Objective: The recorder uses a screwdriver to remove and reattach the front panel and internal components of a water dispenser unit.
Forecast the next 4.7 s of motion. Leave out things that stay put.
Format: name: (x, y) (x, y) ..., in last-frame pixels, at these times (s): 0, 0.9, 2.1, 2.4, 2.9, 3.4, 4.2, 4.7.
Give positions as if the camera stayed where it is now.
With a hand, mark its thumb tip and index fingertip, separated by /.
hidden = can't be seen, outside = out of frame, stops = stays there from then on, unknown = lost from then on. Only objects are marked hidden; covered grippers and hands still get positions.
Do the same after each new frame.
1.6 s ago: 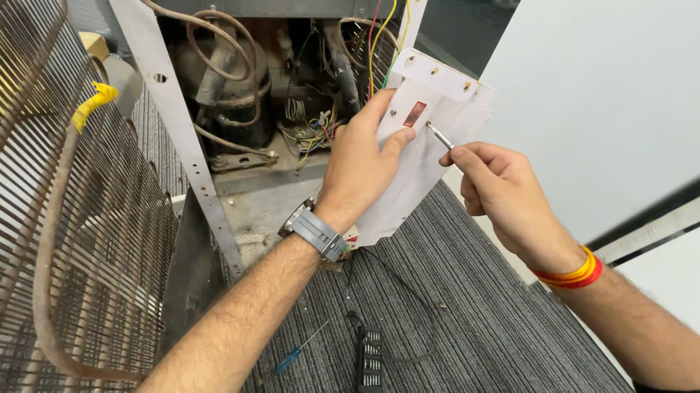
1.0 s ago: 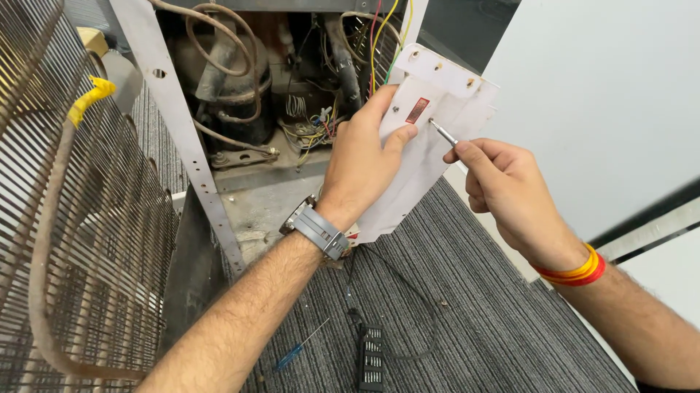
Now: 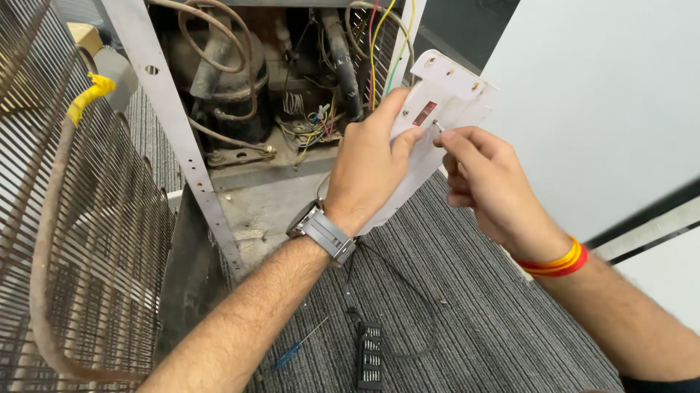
white dispenser front panel: (421, 151) (416, 142) (409, 128) (421, 111) (419, 131) (416, 156) (413, 180) (412, 192)
silver precision screwdriver: (442, 131) (441, 159) (406, 147) (403, 155) (419, 148) (473, 164) (423, 185) (396, 260)
left hand: (418, 130)/(407, 88) (411, 133)/(410, 99) (400, 136)/(402, 110) (400, 137)/(403, 112) (409, 138)/(410, 112) (415, 129)/(416, 94) (404, 167)/(403, 157) (350, 180)/(347, 176)
right hand: (445, 135)/(436, 146) (447, 129)/(431, 158) (412, 143)/(434, 162) (409, 150)/(433, 164) (422, 145)/(437, 167) (444, 132)/(447, 156) (423, 173)/(440, 190) (342, 389)/(347, 383)

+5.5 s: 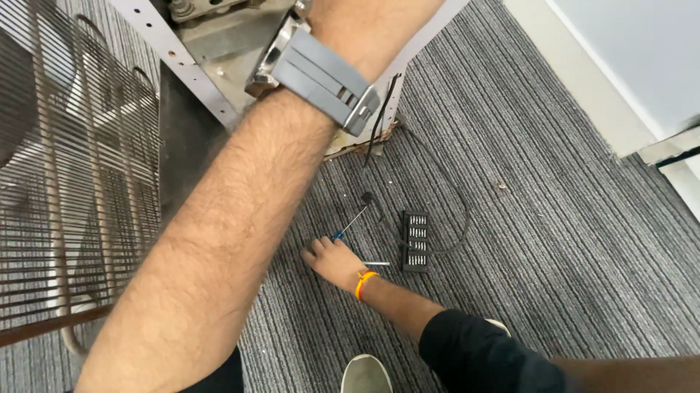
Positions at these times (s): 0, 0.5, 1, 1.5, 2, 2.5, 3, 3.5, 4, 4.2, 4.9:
white dispenser front panel: (424, 35) (400, 38) (456, 17) outside outside outside outside outside outside outside outside
blue-handled screwdriver: (341, 233) (403, 194) (658, 36) outside outside outside outside outside outside outside outside
left hand: (307, 96)/(302, 94) outside outside outside outside outside outside outside outside outside outside
right hand: (316, 263)/(313, 256) (333, 275)/(332, 267) outside (608, 48)/(558, 44) (615, 36)/(564, 61) (610, 41)/(559, 66) (618, 37)/(565, 67) (622, 31)/(569, 61) (614, 40)/(564, 68) (614, 41)/(566, 65) outside/(532, 42)

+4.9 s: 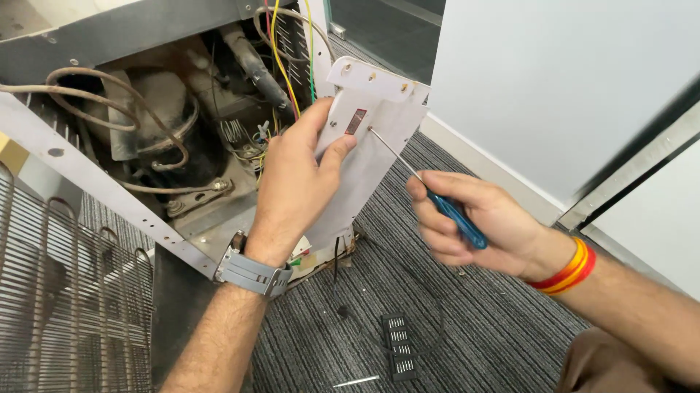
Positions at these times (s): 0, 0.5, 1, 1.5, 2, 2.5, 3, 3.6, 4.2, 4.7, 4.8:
white dispenser front panel: (359, 164) (357, 142) (357, 148) (350, 163) (346, 165) (351, 171) (350, 168) (351, 173) (345, 169) stops
blue-handled screwdriver: (427, 188) (390, 158) (401, 160) (414, 172) (421, 182) (429, 178) (431, 177) (421, 168) (427, 172) (429, 164) (445, 156)
right hand: (426, 167)/(417, 200) (394, 160)/(377, 185) (412, 162)/(413, 185) (417, 167)/(384, 180) (429, 192)/(401, 189) (415, 187)/(422, 210) (444, 174)/(439, 206) (428, 166)/(436, 204) (422, 174)/(439, 194) (427, 174)/(422, 181) (439, 166)/(441, 152)

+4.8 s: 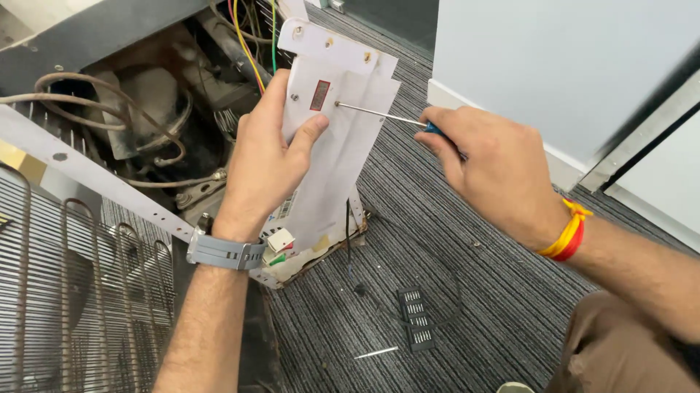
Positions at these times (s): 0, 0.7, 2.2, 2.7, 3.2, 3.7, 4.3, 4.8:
white dispenser front panel: (323, 151) (332, 148) (337, 138) (337, 141) (337, 140) (337, 141) (339, 140) (333, 139)
blue-handled screwdriver: (427, 126) (396, 139) (381, 159) (394, 145) (380, 157) (378, 131) (381, 155) (387, 153)
right hand: (420, 138)/(423, 122) (406, 151)/(401, 149) (401, 145)/(403, 186) (389, 156)/(424, 157) (394, 137)/(393, 178) (388, 152)/(392, 129) (396, 141)/(399, 187) (378, 165)/(400, 174)

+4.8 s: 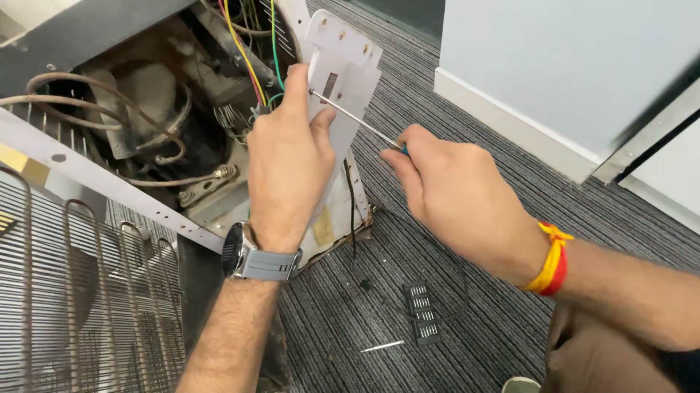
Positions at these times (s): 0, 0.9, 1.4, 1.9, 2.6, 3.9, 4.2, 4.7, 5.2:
white dispenser front panel: (341, 131) (338, 145) hidden hidden hidden (384, 143) (375, 148) (377, 152) (375, 154)
silver precision screwdriver: (383, 346) (383, 346) (383, 346) (383, 346) (389, 366) (411, 221) (434, 206) (431, 206) (420, 214)
blue-handled screwdriver: (400, 147) (424, 133) (501, 307) (532, 377) stops
right hand: (388, 158)/(410, 167) (411, 147)/(421, 135) (495, 319)/(503, 308) (427, 362)/(434, 351) (421, 348)/(422, 346) (452, 214)/(443, 227) (450, 188)/(459, 226) (441, 188)/(457, 226) (431, 198)/(448, 230)

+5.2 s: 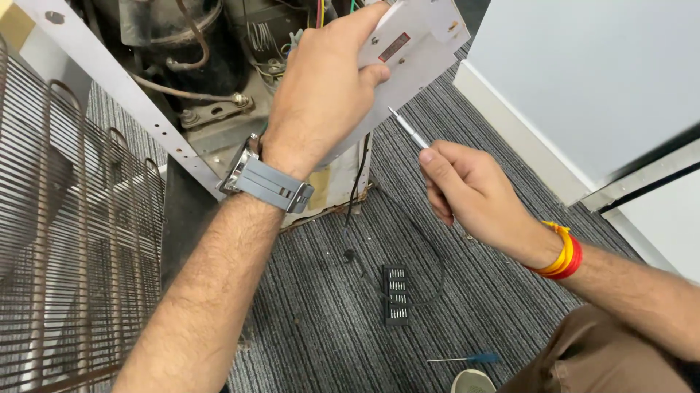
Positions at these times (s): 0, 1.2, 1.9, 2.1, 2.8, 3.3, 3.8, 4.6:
white dispenser front panel: (385, 98) (384, 100) (387, 94) (388, 91) (387, 89) (388, 89) (390, 84) (394, 75)
silver precision screwdriver: (423, 145) (446, 132) (435, 100) (421, 88) (417, 84) (416, 86) (432, 81) (409, 74)
right hand: (427, 154)/(434, 190) (449, 138)/(447, 177) (436, 111)/(438, 163) (423, 100)/(426, 157) (419, 96)/(424, 155) (419, 97)/(424, 155) (447, 65)/(453, 124) (406, 87)/(414, 140)

